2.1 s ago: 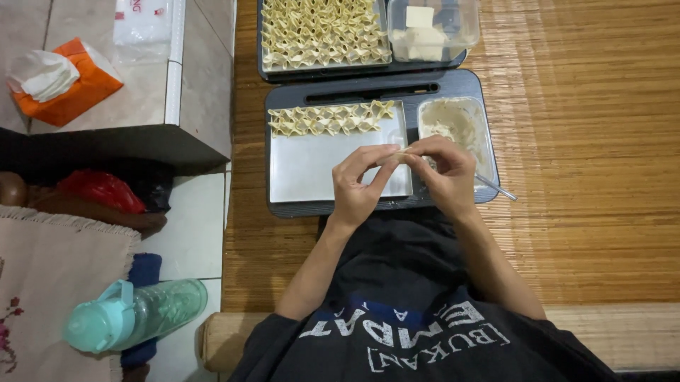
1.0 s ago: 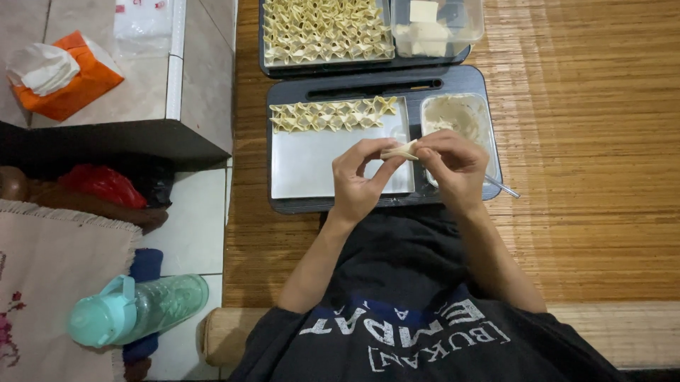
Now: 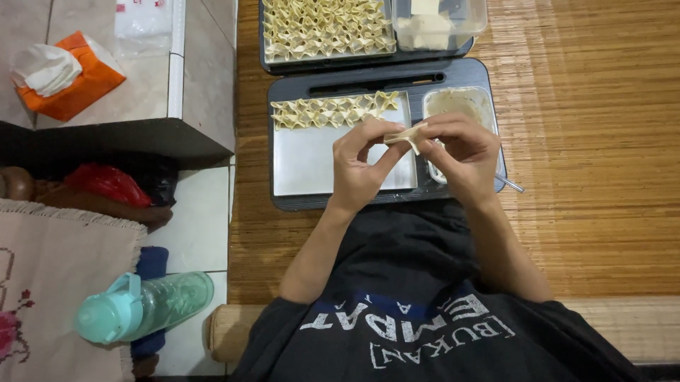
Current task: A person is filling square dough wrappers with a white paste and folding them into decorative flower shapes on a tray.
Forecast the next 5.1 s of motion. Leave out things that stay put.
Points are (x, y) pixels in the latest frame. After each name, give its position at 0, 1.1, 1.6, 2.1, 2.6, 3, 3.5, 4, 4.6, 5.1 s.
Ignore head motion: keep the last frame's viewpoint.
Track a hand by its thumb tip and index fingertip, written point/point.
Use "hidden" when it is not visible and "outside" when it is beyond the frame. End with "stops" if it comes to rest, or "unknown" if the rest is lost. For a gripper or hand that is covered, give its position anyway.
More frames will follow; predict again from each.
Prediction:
flower-folded dough wrapper: (407, 137) (415, 139) (415, 139) (417, 137) (418, 139) (418, 139) (422, 135) (411, 127) (400, 151) (402, 140)
left hand: (414, 143)/(406, 127) (419, 145)/(410, 132) (419, 141)/(410, 128) (412, 141)/(411, 130) (415, 143)/(415, 134) (421, 159)/(414, 134) (419, 159)/(417, 138) (408, 146)/(408, 135) (381, 146)/(398, 140) (386, 138)/(395, 133)
right hand: (419, 143)/(423, 130) (415, 150)/(421, 140) (411, 156)/(421, 134) (417, 145)/(421, 134) (412, 150)/(420, 135) (419, 144)/(432, 128) (426, 140)/(437, 133) (416, 140)/(420, 134) (408, 147)/(410, 142) (416, 141)/(424, 135)

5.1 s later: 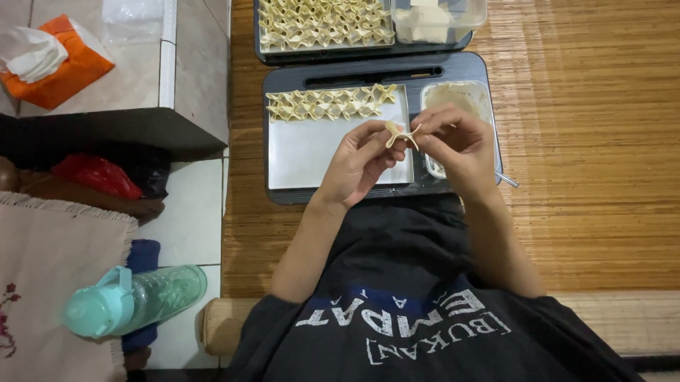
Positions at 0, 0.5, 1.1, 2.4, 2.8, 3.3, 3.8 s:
flower-folded dough wrapper: (402, 136) (402, 135) (410, 134) (410, 133) (412, 137) (409, 134) (415, 127)
left hand: (385, 134)/(394, 129) (388, 134)/(399, 125) (388, 134)/(397, 125) (405, 133)/(406, 122) (409, 141)/(405, 128) stops
right hand: (415, 136)/(424, 131) (415, 142)/(419, 122) (423, 140)/(428, 108) (408, 141)/(416, 128) (410, 139)/(415, 127) (413, 135)/(419, 121) (416, 133)/(423, 125)

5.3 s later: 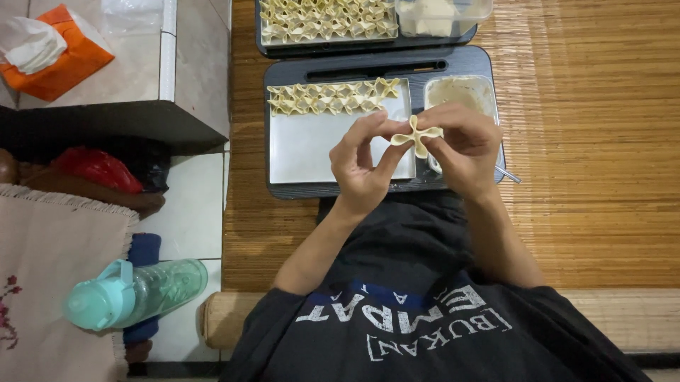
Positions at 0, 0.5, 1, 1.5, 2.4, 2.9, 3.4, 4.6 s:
flower-folded dough wrapper: (416, 135) (405, 130) (414, 132) (415, 134) (414, 135) (412, 140) (402, 133) (399, 141)
left hand: (416, 141)/(386, 111) (407, 134)/(381, 116) (412, 135)/(388, 106) (415, 139)/(388, 110) (413, 141)/(389, 117) (411, 145)/(387, 123) (402, 140)/(375, 126) (402, 144)/(380, 126)
right hand: (414, 135)/(419, 127) (412, 131)/(423, 108) (412, 135)/(419, 123) (415, 132)/(417, 120) (415, 137)/(422, 129) (412, 142)/(414, 134) (399, 152)/(414, 135) (402, 144)/(403, 138)

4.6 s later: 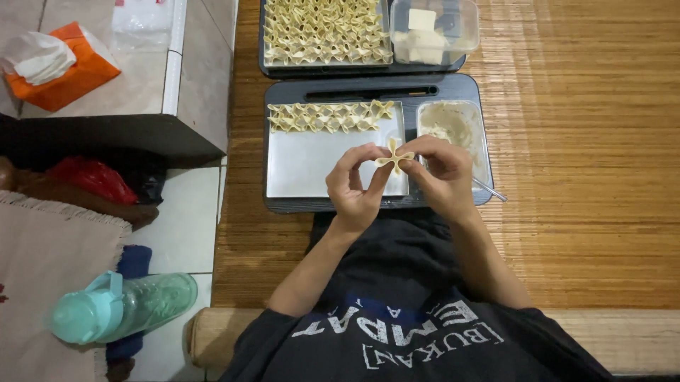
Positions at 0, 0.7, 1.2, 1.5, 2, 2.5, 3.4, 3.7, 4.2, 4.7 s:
flower-folded dough wrapper: (394, 158) (392, 149) (394, 154) (393, 150) (400, 145) (389, 146) (387, 122) stops
left hand: (397, 161)/(378, 144) (391, 162)/(372, 145) (394, 158)/(373, 137) (394, 155)/(370, 135) (389, 158)/(369, 139) (386, 150)/(363, 128) (351, 169)/(350, 158) stops
right hand: (397, 161)/(398, 156) (393, 157)/(400, 149) (398, 155)/(397, 147) (399, 153)/(402, 141) (398, 151)/(403, 144) (390, 153)/(394, 135) (395, 122)/(398, 122) (393, 122)/(395, 122) stops

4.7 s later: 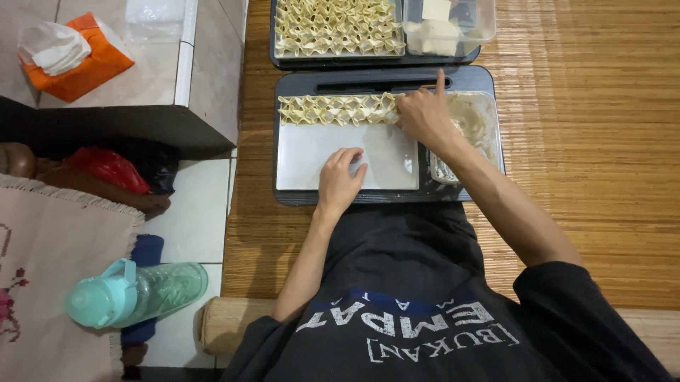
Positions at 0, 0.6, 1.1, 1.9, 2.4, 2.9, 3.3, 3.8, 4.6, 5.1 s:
left hand: (362, 167)/(362, 153) (362, 167)/(362, 154) (363, 167)/(362, 154) (373, 157)/(371, 144) (375, 164)/(374, 152) stops
right hand: (405, 112)/(407, 110) (404, 112)/(405, 109) (405, 114)/(403, 109) (411, 75)/(418, 78) (429, 29)/(430, 11) (428, 21)/(433, 11) (429, 14)/(437, 10) (445, 9)/(452, 14) (439, 24)/(442, 9) (440, 25)/(450, 8)

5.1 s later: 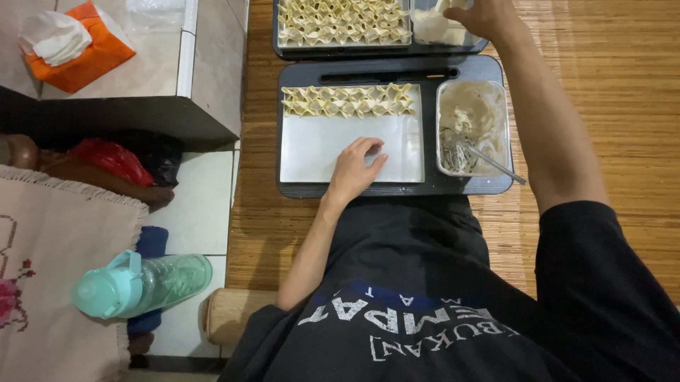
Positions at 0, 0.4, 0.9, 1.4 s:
left hand: (384, 157)/(383, 144) (384, 158)/(382, 145) (398, 149)/(398, 135) (416, 125)/(421, 104)

